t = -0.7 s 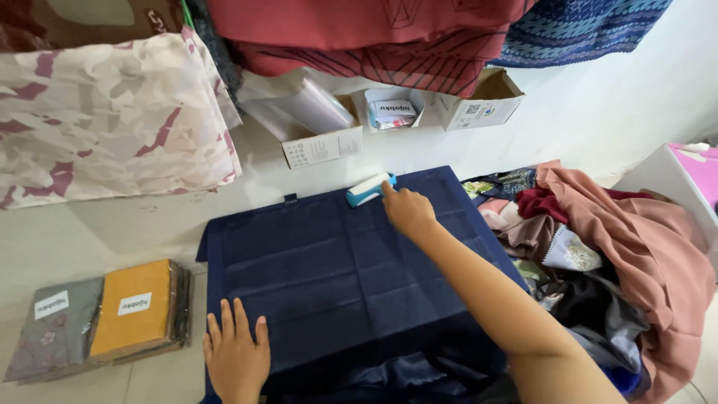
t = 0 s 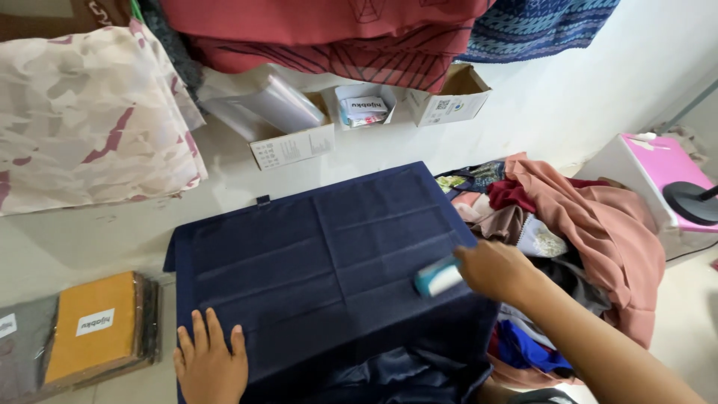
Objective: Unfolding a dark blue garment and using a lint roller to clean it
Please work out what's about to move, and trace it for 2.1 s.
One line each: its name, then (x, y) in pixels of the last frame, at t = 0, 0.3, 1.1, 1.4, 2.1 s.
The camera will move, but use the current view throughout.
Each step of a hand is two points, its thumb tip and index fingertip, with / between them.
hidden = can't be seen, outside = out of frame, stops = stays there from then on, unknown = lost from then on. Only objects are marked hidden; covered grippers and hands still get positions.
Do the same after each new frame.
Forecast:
blue and white lint roller: (439, 277) (392, 197) (452, 272) (413, 196) (467, 248)
right hand: (465, 261)/(461, 257) (408, 204)/(412, 193) (478, 260)/(473, 250) (431, 198)/(434, 187) (494, 246)/(486, 236)

